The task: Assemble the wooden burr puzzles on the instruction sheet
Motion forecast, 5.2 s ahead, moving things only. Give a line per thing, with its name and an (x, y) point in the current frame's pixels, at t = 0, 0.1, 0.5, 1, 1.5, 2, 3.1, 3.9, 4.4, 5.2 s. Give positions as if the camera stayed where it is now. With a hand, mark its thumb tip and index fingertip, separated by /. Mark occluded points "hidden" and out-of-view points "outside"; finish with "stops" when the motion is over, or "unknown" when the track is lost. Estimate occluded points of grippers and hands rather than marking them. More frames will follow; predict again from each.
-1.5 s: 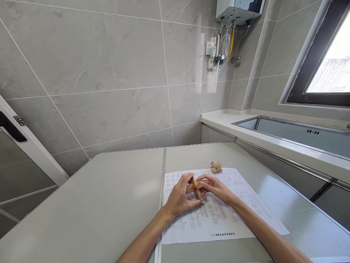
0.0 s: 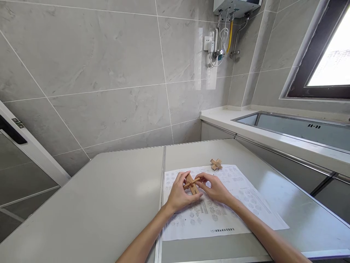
wooden puzzle of flat slotted slats: (191, 184) (192, 185) (193, 186) (192, 183) (188, 178) (186, 178) (194, 178) (195, 182) (195, 180) (196, 179)
left hand: (201, 196)/(193, 172) (202, 196)/(193, 172) (204, 200)/(195, 174) (201, 193)/(192, 174) (196, 183)/(188, 172) (179, 168)/(193, 175) (193, 181)/(194, 176) (198, 184)/(195, 174) (198, 183)/(197, 175) (196, 181)/(194, 175)
right hand: (196, 182)/(194, 182) (196, 182)/(194, 182) (198, 180)/(195, 181) (198, 191)/(192, 187) (200, 174)/(197, 173) (200, 180)/(200, 180) (194, 187)/(189, 178) (198, 185)/(191, 180) (196, 180)/(194, 178) (196, 181)/(194, 175)

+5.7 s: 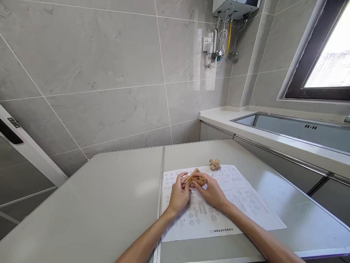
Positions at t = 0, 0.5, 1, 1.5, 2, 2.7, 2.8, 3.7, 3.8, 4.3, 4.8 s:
wooden puzzle of flat slotted slats: (195, 178) (193, 179) (193, 178) (192, 179) (192, 179) (192, 179) (192, 179) (195, 186) (195, 186) (194, 185) (196, 189)
left hand: (191, 180)/(190, 174) (189, 179)/(187, 173) (190, 178)/(188, 173) (189, 179)/(187, 174) (189, 178)/(187, 175) (188, 178)/(188, 175) (188, 178)/(187, 174) (191, 186)/(191, 181) (192, 187)/(191, 182) (190, 186)/(188, 179) (193, 188)/(194, 181)
right hand: (194, 182)/(192, 176) (193, 185)/(189, 179) (192, 183)/(190, 179) (192, 186)/(189, 180) (193, 185)/(190, 179) (193, 186)/(190, 180) (194, 184)/(191, 179) (203, 172)/(202, 177) (201, 174)/(200, 176) (198, 178)/(196, 178) (199, 177)/(197, 176)

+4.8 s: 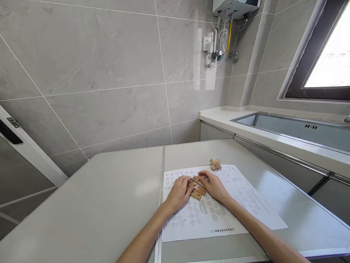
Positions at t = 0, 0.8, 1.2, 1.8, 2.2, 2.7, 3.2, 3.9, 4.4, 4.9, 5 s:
wooden puzzle of flat slotted slats: (197, 188) (199, 195) (195, 190) (179, 180) (177, 177) (174, 175) (169, 176) stops
wooden burr puzzle of notched blocks: (215, 164) (215, 164) (215, 164) (215, 164) (215, 164) (215, 164) (215, 164) (215, 163) (203, 167) (191, 178) (191, 178)
left hand: (194, 188)/(195, 181) (207, 208)/(211, 191) (199, 193)/(205, 187) (182, 179)/(183, 172) (181, 178)/(179, 171) (178, 176)/(175, 168) (194, 190)/(198, 179) (195, 191)/(200, 188) (195, 186)/(194, 178) stops
right hand: (200, 176)/(198, 175) (201, 175)/(198, 176) (201, 175)/(198, 174) (200, 177)/(198, 176) (200, 177)/(198, 175) (200, 178)/(198, 176) (201, 176)/(199, 174) (210, 167)/(215, 160) (208, 164)/(205, 169) (200, 177)/(196, 178) (199, 180)/(194, 179)

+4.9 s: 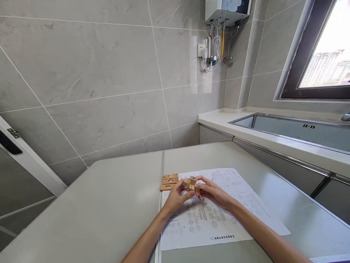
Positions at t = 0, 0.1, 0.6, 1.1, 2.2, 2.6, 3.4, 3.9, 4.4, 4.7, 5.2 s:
wooden burr puzzle of notched blocks: (190, 184) (190, 184) (192, 187) (193, 188) (189, 184) (188, 183) (190, 185) (192, 188) (192, 193) (189, 195) (185, 203)
left hand: (195, 191)/(195, 183) (195, 192)/(194, 183) (198, 197)/(190, 182) (200, 196)/(191, 183) (197, 191)/(188, 180) (196, 189)/(187, 179) (197, 194)/(191, 181) (196, 205)/(188, 188) (194, 206)/(189, 194) (198, 208)/(194, 186) (191, 208)/(191, 198)
right hand: (199, 183)/(195, 184) (198, 187)/(194, 185) (197, 192)/(191, 189) (195, 196)/(191, 185) (195, 188)/(192, 182) (195, 189)/(195, 185) (196, 188)/(194, 188) (199, 179)/(200, 182) (201, 189)/(205, 191) (196, 195)/(202, 199) (193, 194)/(198, 200)

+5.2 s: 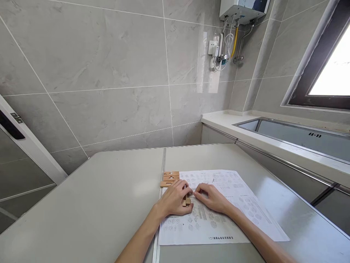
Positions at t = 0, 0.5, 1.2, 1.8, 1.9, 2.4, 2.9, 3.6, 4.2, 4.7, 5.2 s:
wooden puzzle of flat slotted slats: (170, 178) (170, 178) (170, 178) (170, 178) (170, 178) (170, 178) (170, 178) (180, 175) (181, 173) (190, 171) (225, 172)
wooden burr puzzle of notched blocks: (186, 200) (180, 198) (176, 195) (174, 193) stops
left hand: (191, 206)/(192, 196) (185, 201)/(181, 198) (184, 191)/(188, 183) (172, 171)/(176, 174) (164, 169)/(168, 172) (163, 172)/(165, 171) (162, 173)/(165, 172) (165, 181)/(169, 174) (169, 180)/(169, 175) (177, 179)/(175, 173) (200, 184)/(200, 175)
right hand: (194, 192)/(198, 198) (195, 193)/(199, 199) (195, 193)/(198, 198) (195, 192)/(198, 198) (195, 193)/(198, 198) (195, 192)/(197, 198) (195, 192)/(197, 198) (195, 192)/(198, 197) (195, 191)/(197, 197) (195, 191)/(198, 196) (209, 167)/(199, 174)

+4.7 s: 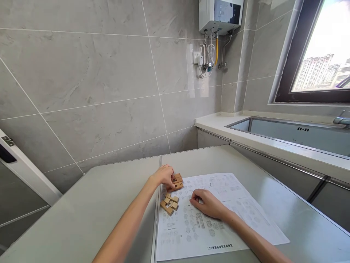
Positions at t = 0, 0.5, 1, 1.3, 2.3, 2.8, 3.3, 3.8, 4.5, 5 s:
wooden puzzle of flat slotted slats: (176, 183) (201, 184) (212, 192) (208, 190) (195, 197) (195, 196) (193, 196) (191, 194) (192, 198) (184, 192)
left hand: (174, 188)/(172, 182) (195, 192)/(195, 183) (202, 189)/(204, 189) (198, 185)/(200, 181) (205, 197)/(203, 203) (196, 190)/(194, 195) (193, 187)/(195, 190) (194, 190)/(196, 180) (192, 188)/(195, 180) (187, 185)/(189, 177)
right hand: (192, 200)/(195, 205) (204, 173)/(195, 181) (203, 176)/(201, 184) (202, 181)/(198, 175) (202, 178)/(197, 176) (207, 175)/(202, 181) (196, 184)/(198, 194) (195, 185)/(200, 195) (197, 183)/(197, 195) (197, 187)/(202, 197)

